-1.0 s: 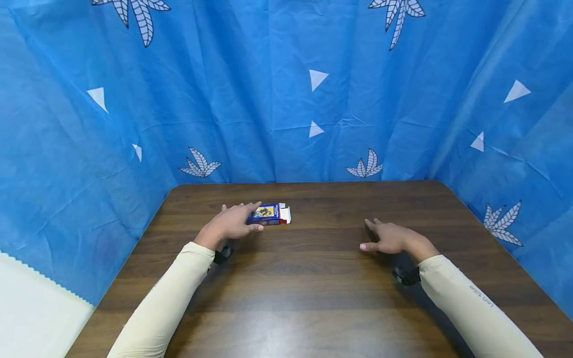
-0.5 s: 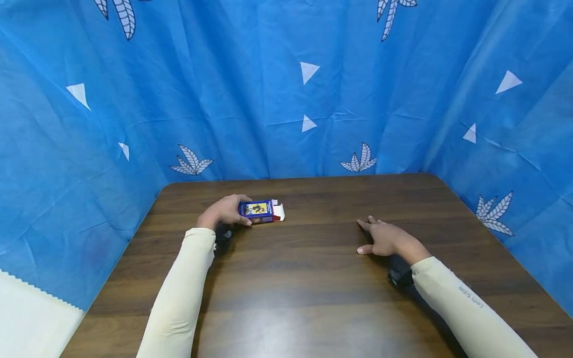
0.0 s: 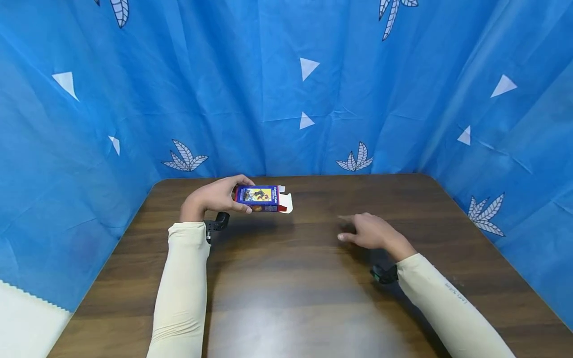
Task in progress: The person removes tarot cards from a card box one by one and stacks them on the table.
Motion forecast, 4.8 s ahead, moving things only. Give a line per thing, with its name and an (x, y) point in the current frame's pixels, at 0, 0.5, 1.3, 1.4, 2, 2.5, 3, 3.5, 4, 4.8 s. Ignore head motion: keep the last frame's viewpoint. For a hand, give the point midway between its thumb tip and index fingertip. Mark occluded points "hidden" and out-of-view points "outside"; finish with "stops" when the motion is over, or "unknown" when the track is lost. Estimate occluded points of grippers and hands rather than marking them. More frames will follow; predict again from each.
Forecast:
blue tarot card box: (258, 197) (257, 192) (250, 191) stops
tarot card with red figure: hidden hidden (275, 189) (275, 189) (300, 184) (337, 212) (333, 215) (334, 215) (332, 211) (332, 211)
left hand: (250, 197) (250, 194) (242, 193) stops

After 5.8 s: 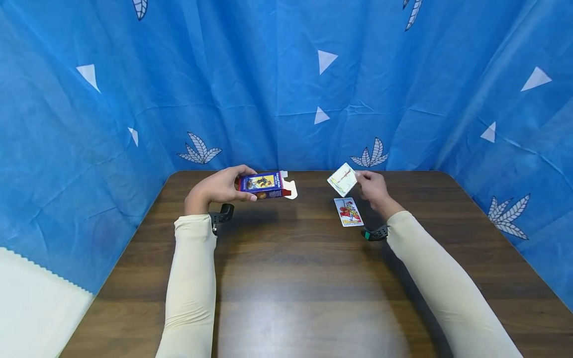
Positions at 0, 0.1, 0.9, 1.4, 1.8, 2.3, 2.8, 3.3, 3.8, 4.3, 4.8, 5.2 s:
pale tarot card with wand: (343, 180) (350, 186) (351, 207) (350, 210) (343, 210) stops
white card with printed text: hidden hidden hidden hidden hidden hidden hidden (281, 186) (282, 188) (292, 186) (328, 191) (345, 205)
right hand: (357, 173) (361, 176) (354, 194) (353, 198) (349, 189) (291, 189) (287, 197) (292, 196) (300, 195) (315, 190) (341, 176) (356, 190)

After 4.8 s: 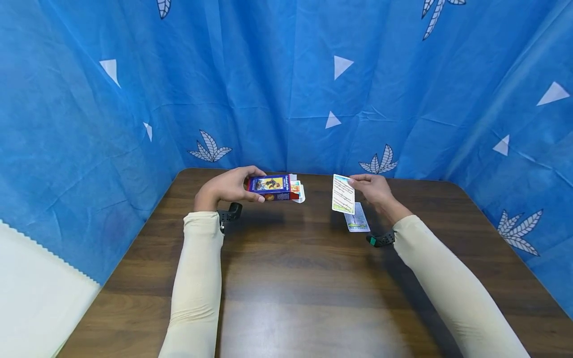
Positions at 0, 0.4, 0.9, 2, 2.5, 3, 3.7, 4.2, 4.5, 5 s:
white card with printed text: (343, 194) (357, 210) (355, 214) stops
tarot card with yellow-robed figure: (295, 187) (294, 186) (294, 186) (295, 187) (295, 186) (296, 187) (301, 185) (313, 181) (327, 184) (358, 200)
right hand: (350, 181) (365, 196) (361, 200) (321, 185) (299, 196) (300, 196) (310, 192) (327, 176) (340, 173) (365, 184)

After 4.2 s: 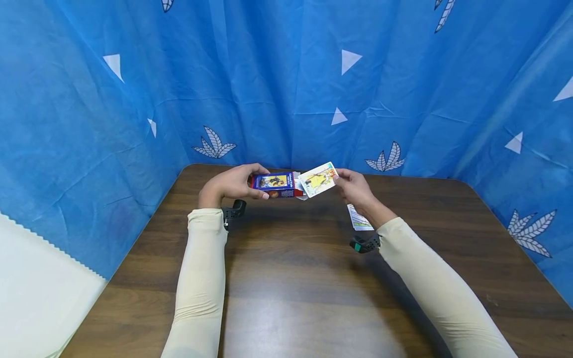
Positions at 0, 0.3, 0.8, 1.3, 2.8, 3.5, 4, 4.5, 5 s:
tarot card with yellow-robed figure: (319, 180) (332, 183) (364, 199) (361, 213) stops
right hand: (333, 174) (345, 171) (371, 182) (367, 198) (328, 186) (298, 192) (304, 192) (317, 185) (323, 183)

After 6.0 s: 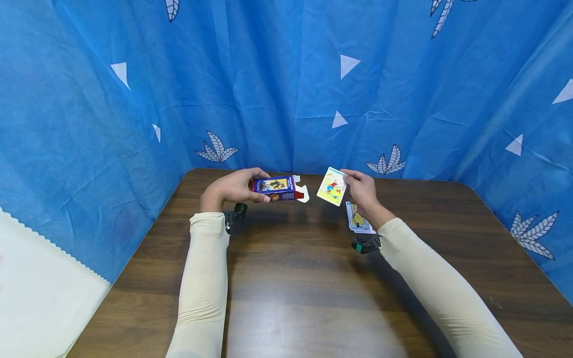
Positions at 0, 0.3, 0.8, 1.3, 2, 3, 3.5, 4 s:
yellow tarot card with colorful figure: (332, 187) (352, 192) (359, 201) (359, 212) (359, 215) (359, 218) (364, 219) (364, 219)
right hand: (345, 173) (359, 175) (369, 185) (367, 196) (366, 199) (365, 204) (326, 185) (299, 196)

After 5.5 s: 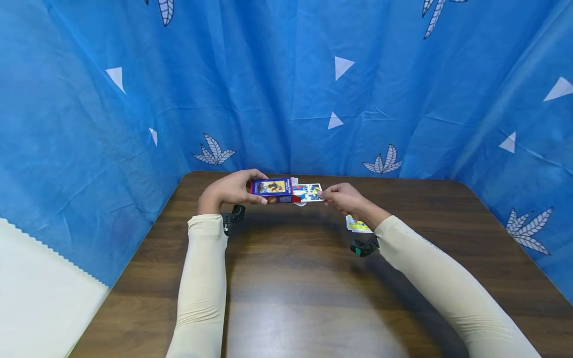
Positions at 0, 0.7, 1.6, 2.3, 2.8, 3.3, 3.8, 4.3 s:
blue and white tarot card: (307, 193) (325, 195) (357, 199) (358, 215) stops
right hand: (320, 198) (335, 180) (362, 185) (362, 201) (361, 204) (355, 197) (302, 190) (296, 198)

